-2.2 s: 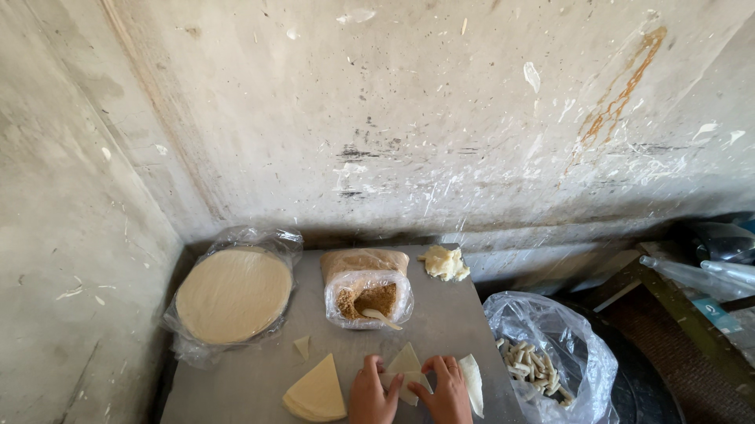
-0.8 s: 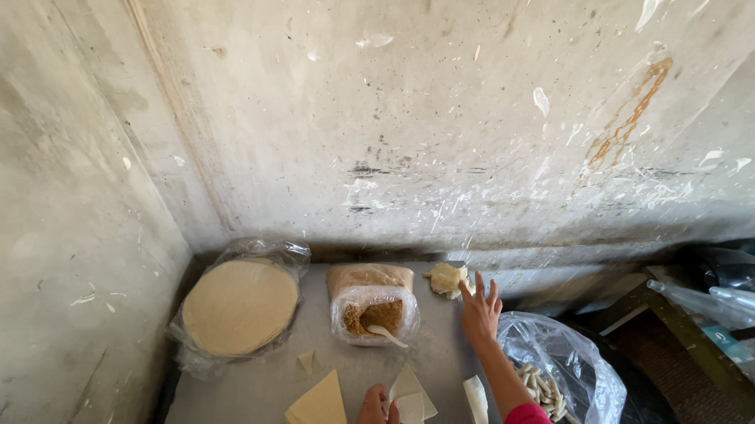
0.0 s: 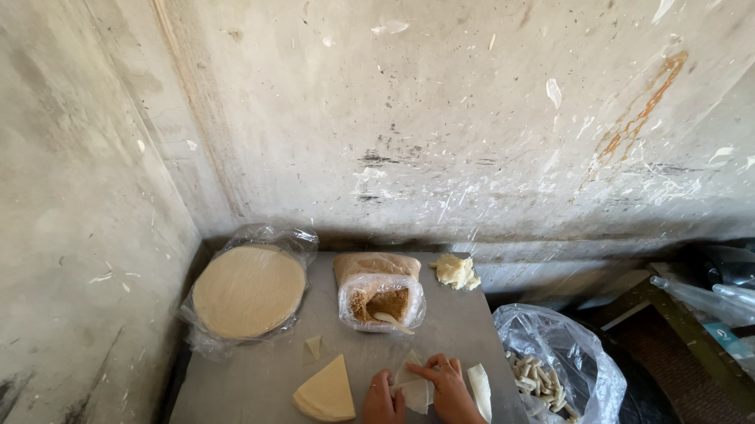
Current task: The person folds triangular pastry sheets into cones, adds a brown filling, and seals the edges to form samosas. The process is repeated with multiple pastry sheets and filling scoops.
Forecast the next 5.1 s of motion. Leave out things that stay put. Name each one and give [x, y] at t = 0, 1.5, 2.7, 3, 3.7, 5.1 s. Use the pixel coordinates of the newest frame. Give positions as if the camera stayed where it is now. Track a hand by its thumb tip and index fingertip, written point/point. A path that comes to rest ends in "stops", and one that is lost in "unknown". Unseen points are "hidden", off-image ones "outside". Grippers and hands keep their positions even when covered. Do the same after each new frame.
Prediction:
white plastic spoon: [390, 320] [390, 320] [390, 320] [388, 318] [387, 315] [432, 385]
right hand: [442, 388]/[411, 369] [444, 375]/[424, 356] [409, 336]/[410, 322] [406, 326]/[405, 324] [408, 319]/[406, 319] [459, 400]/[459, 391]

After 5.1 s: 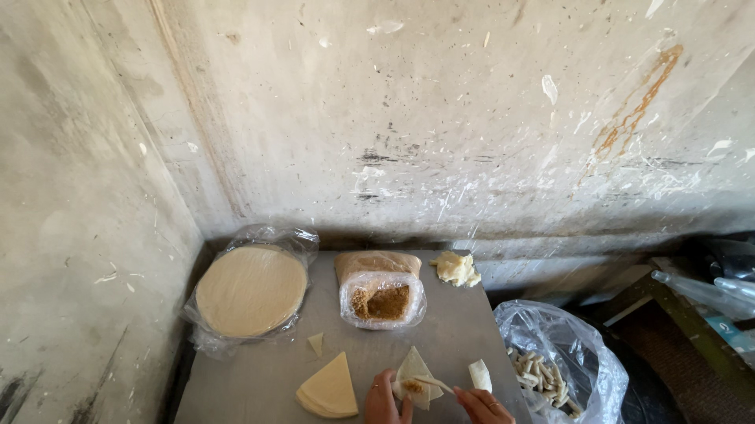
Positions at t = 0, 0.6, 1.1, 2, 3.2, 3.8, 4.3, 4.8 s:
white plastic spoon: [432, 382] [391, 312] stops
triangular pastry sheet: [415, 378] [413, 378] [414, 381] [412, 368] [411, 353] [485, 341] hidden hidden
left hand: [407, 396]/[392, 370] [399, 397]/[391, 372] [401, 402]/[402, 394] [398, 387]/[401, 380] [399, 355]/[383, 345] [348, 393]/[338, 383] [323, 387]/[303, 374] [319, 396]/[299, 388]
right hand: [458, 396]/[458, 386] [431, 359]/[439, 346] [426, 391]/[432, 376] [416, 390]/[420, 379] [430, 372]/[421, 343] [493, 349]/[494, 337] [440, 359]/[440, 349] [471, 373]/[490, 366]

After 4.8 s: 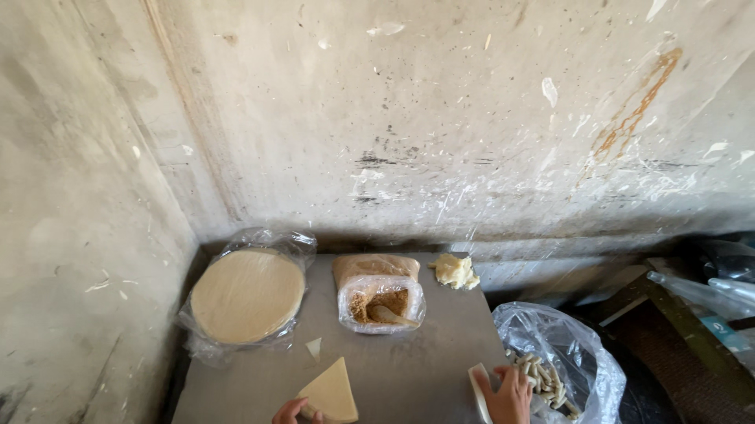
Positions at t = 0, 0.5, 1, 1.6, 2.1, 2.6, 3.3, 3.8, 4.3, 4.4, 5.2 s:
triangular pastry sheet: [480, 391] [449, 375] [415, 394] [409, 365] [400, 374] [411, 387] [420, 375] [420, 375] [420, 375] [420, 375] [416, 383]
small pastry scrap: [314, 347] [314, 347] [314, 347] [314, 347] [314, 347] [314, 347] [387, 372] [412, 409] [417, 407] [418, 408] [411, 410]
left hand: [322, 398]/[301, 390] [323, 400]/[310, 396] [383, 401]/[370, 381] [397, 392]/[400, 388] [389, 408]/[387, 393] [389, 401]/[379, 393] [379, 368]/[376, 369] [409, 404]/[401, 384] [413, 409]/[414, 392] [414, 407]/[416, 390] [397, 409]/[387, 381]
right hand: [474, 374]/[493, 367] [440, 370]/[443, 350] [412, 403]/[411, 362] [437, 389]/[430, 385] [415, 365]/[421, 357] [429, 397]/[435, 390] [421, 380]/[422, 357] [422, 398]/[423, 384] [433, 412]/[430, 381] [428, 410]/[427, 389] [424, 406]/[434, 390]

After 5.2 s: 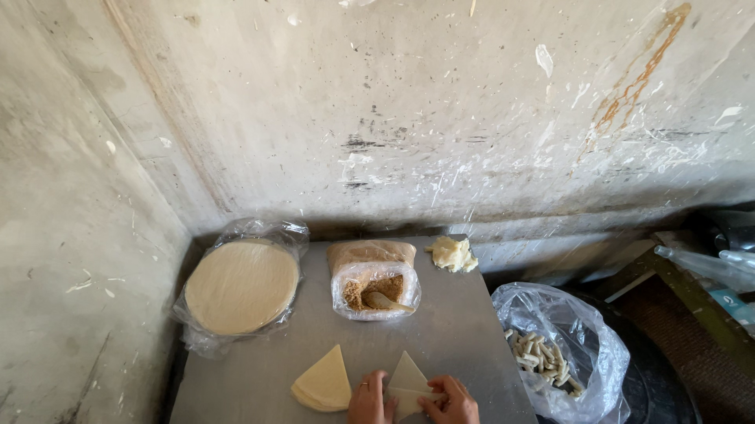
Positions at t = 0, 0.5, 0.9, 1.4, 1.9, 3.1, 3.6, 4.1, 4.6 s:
triangular pastry sheet: [407, 382] [410, 390] [410, 389] [405, 391] [400, 399] stops
left hand: [394, 401]/[384, 373] [394, 395]/[380, 380] [382, 390]/[373, 391] [384, 390]/[376, 392] [390, 391]/[374, 385] [390, 394]/[376, 388] [381, 396]/[376, 391] stops
right hand: [422, 397]/[432, 380] [467, 337]/[469, 332] [477, 293]/[477, 267] [466, 319]/[452, 306] [419, 391]/[403, 362] [443, 364]/[425, 355] [408, 319]/[415, 307] [410, 310]/[406, 305] [430, 318]/[421, 314]

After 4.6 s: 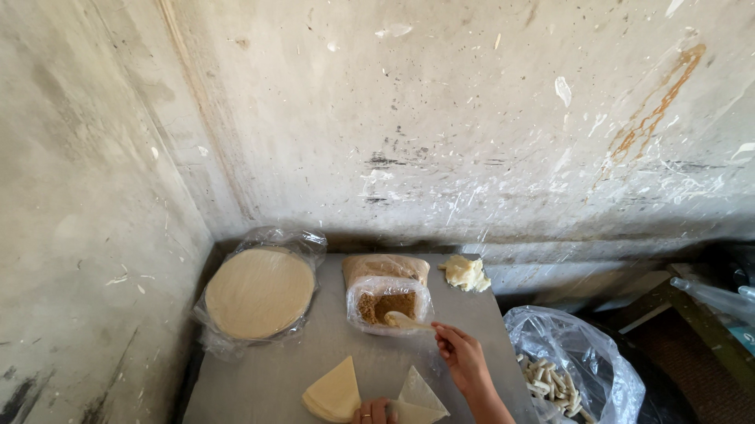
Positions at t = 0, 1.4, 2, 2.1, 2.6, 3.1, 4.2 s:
white plastic spoon: [407, 322] [434, 380] [401, 309] stops
triangular pastry sheet: [418, 398] [420, 398] [421, 396] [420, 398] [417, 394] [416, 384] [415, 376]
left hand: [394, 402]/[385, 399] [418, 412]/[394, 390] [406, 413]/[393, 393] [408, 416]/[394, 392] [409, 423]/[403, 400] [407, 401]/[404, 396] [408, 387]/[405, 381]
right hand: [442, 330]/[433, 326] [469, 390]/[466, 383] [440, 370]/[449, 364] [446, 393]/[452, 389] [434, 406]/[441, 390] [421, 413]/[424, 400] [420, 391]/[424, 384]

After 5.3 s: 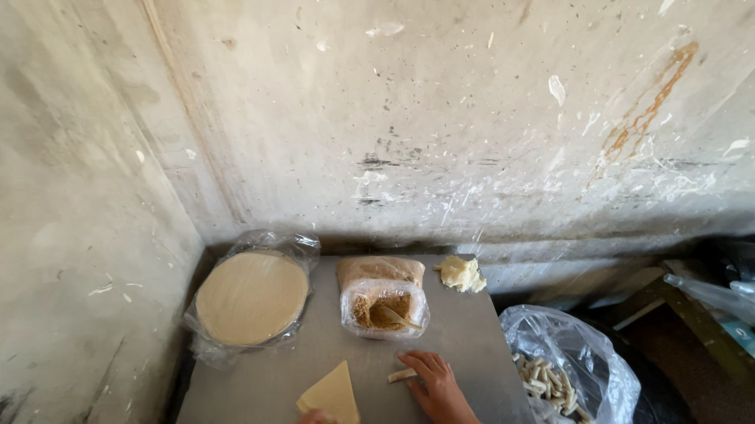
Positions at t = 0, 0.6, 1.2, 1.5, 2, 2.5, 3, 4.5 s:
stack of triangular pastry sheets: [332, 396] [325, 396] [321, 384] [330, 391] stops
thin triangular pastry sheet: hidden hidden hidden [364, 372] [473, 357] [415, 372] [421, 365] [421, 365]
thin pastry sheet piece: hidden hidden hidden hidden hidden [334, 374] [388, 398] [424, 376]
left hand: [333, 391]/[318, 378] [313, 399]/[298, 395] [312, 396]/[303, 397] [312, 397]/[301, 392] [326, 385]/[316, 377] [319, 384]/[315, 377] [378, 389]/[372, 386] [414, 386]/[409, 383]
right hand: [413, 383]/[403, 354] [540, 375]/[543, 358] [320, 402]/[326, 393] [382, 368]/[375, 364] [484, 360]/[482, 353] [433, 383]/[438, 360] [394, 391]/[388, 384] [434, 388]/[456, 362]

